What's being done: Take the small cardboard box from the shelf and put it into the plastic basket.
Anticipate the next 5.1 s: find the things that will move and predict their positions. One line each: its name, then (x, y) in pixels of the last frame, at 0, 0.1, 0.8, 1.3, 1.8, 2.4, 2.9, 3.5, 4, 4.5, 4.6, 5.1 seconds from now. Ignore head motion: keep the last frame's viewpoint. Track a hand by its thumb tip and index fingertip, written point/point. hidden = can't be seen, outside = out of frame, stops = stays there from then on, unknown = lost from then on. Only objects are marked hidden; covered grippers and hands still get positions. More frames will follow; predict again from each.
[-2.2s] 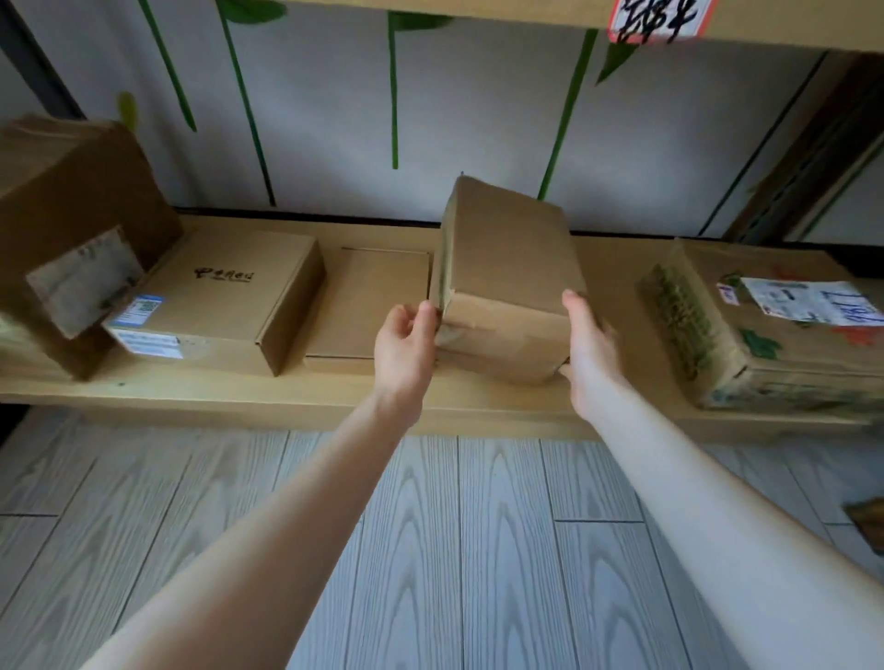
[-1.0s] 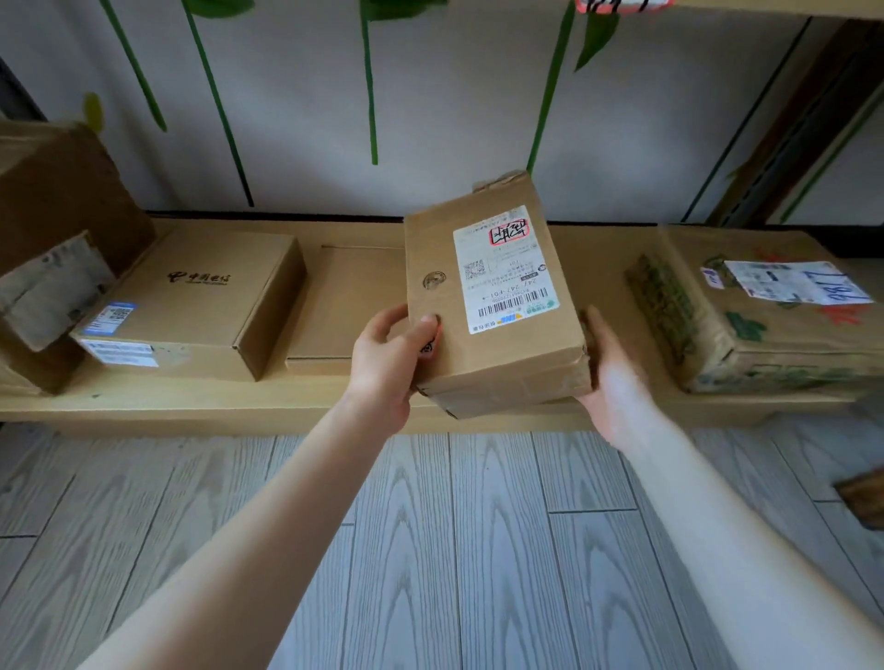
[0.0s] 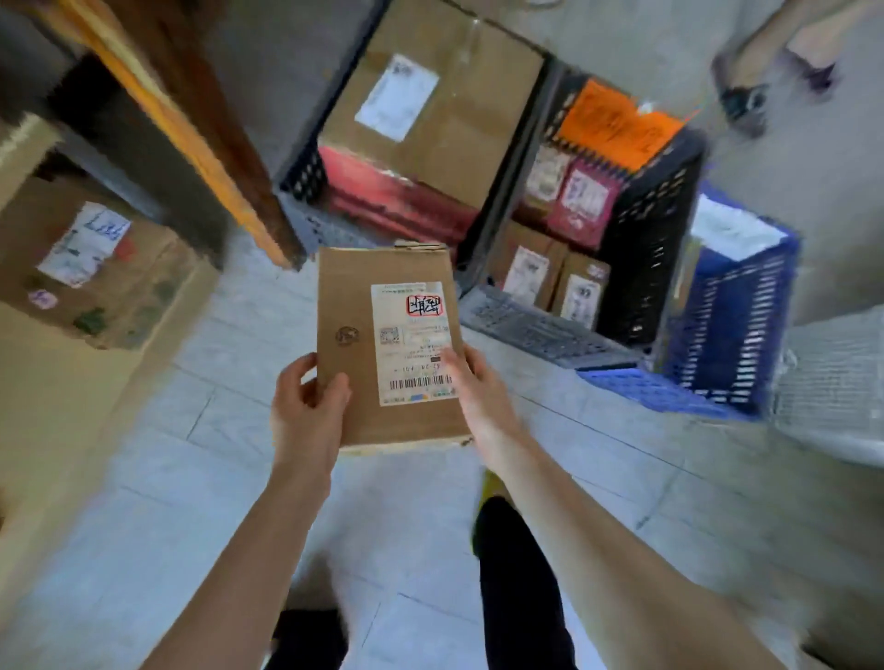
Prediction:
small taped cardboard box with round stamp: (391, 348) (476, 312) (666, 225) (608, 190) stops
thin flat cardboard box: outside outside outside outside outside outside outside outside outside outside (2, 518) (358, 503)
left hand: (337, 373)/(321, 347) (428, 330)/(412, 307) (638, 215)/(617, 212) (587, 201)/(566, 190) (570, 160)/(561, 172) outside outside outside outside outside outside (286, 533)/(307, 511)
right hand: (440, 352)/(434, 347) (524, 317)/(517, 311) (702, 231)/(700, 225) (625, 210)/(628, 210) (635, 124)/(629, 138) outside/(38, 470) outside outside outside (4, 504)/outside (51, 489)/(37, 483) (425, 500)/(418, 476)

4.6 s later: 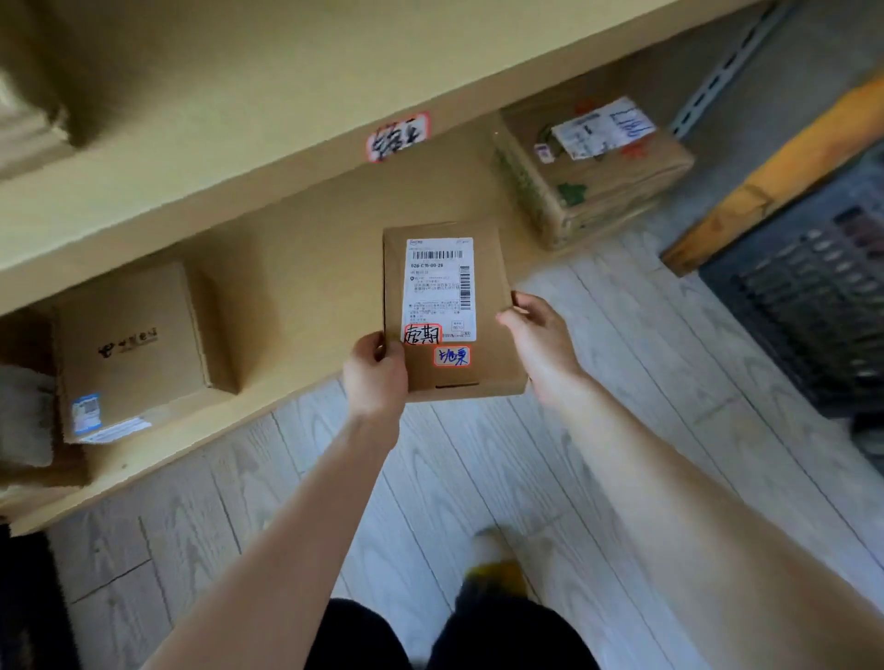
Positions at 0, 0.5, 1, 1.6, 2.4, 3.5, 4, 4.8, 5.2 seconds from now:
thin flat cardboard box: (449, 311) outside hidden outside outside stops
square China Telecom cardboard box: (141, 352) (141, 352) (141, 352) (141, 352) (141, 352) (141, 352) (141, 352) (131, 370) (108, 368)
left hand: (388, 342)/(401, 333) outside outside outside outside unknown
right hand: (497, 315)/(496, 299) outside unknown

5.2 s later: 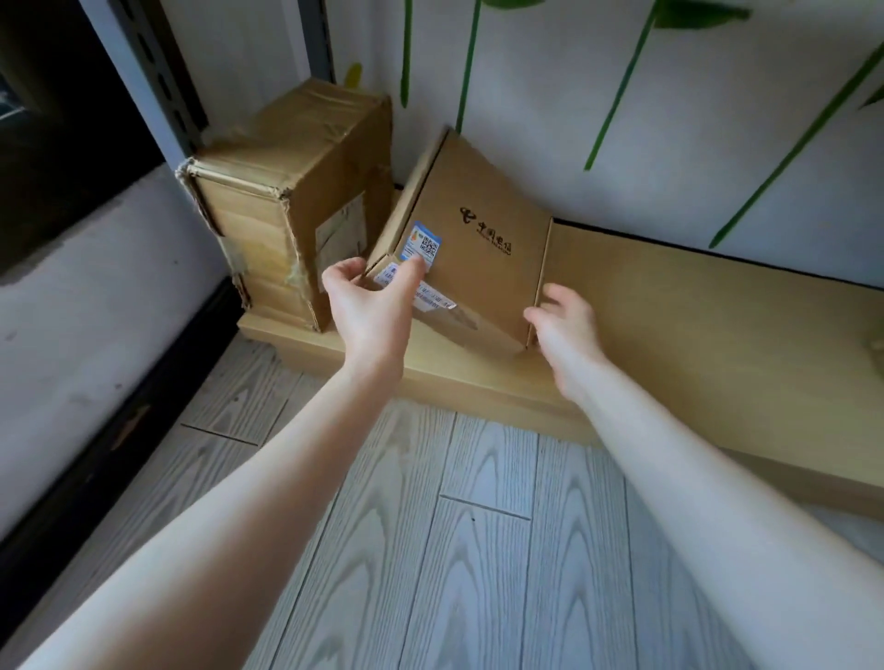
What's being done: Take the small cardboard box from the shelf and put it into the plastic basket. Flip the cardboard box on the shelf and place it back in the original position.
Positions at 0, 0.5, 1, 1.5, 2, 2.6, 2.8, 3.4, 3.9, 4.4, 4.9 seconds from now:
square China Telecom cardboard box: (467, 242) (548, 262) (539, 279) outside hidden hidden hidden hidden hidden hidden hidden
left hand: (418, 253)/(365, 256) (524, 310)/(505, 246) (456, 283)/(450, 288) outside/(831, 386) unknown
right hand: (526, 300)/(544, 279) (563, 241)/(583, 256) (608, 291)/(581, 296) outside unknown

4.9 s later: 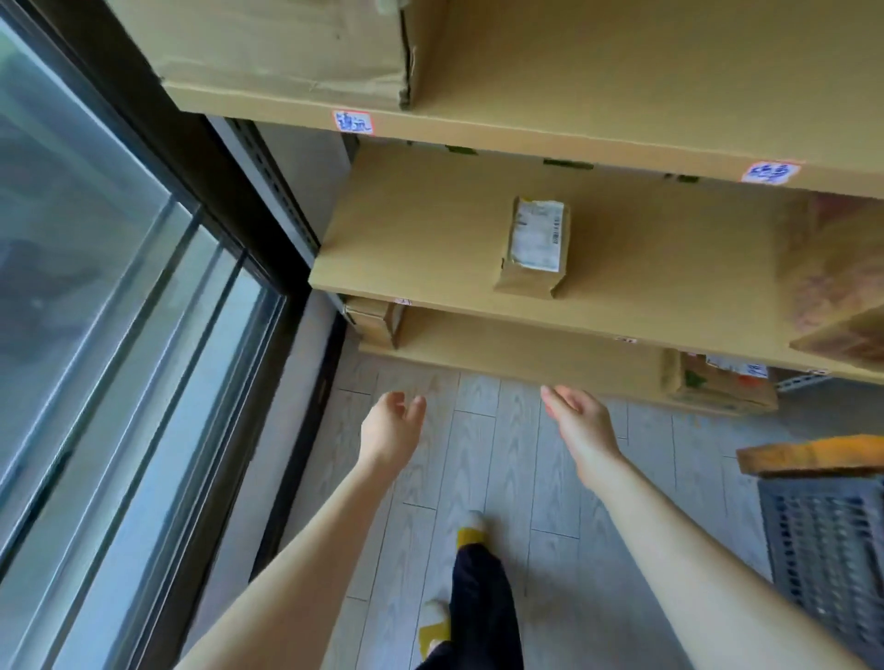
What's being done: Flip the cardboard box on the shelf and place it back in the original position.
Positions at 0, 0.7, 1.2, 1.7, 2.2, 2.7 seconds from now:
large worn cardboard box: (374, 321) (374, 321) (383, 286) (382, 300) (381, 308) (398, 313)
left hand: (417, 393)/(400, 392) (378, 329)/(348, 316) (396, 319)/(370, 302) (383, 326)/(368, 314) (386, 328)/(374, 318) (370, 334)/(361, 322)
right hand: (541, 391)/(542, 398) (404, 334)/(408, 334) (393, 334)/(396, 336) (402, 341)/(403, 342) (396, 348)/(395, 350) (421, 348)/(427, 337)

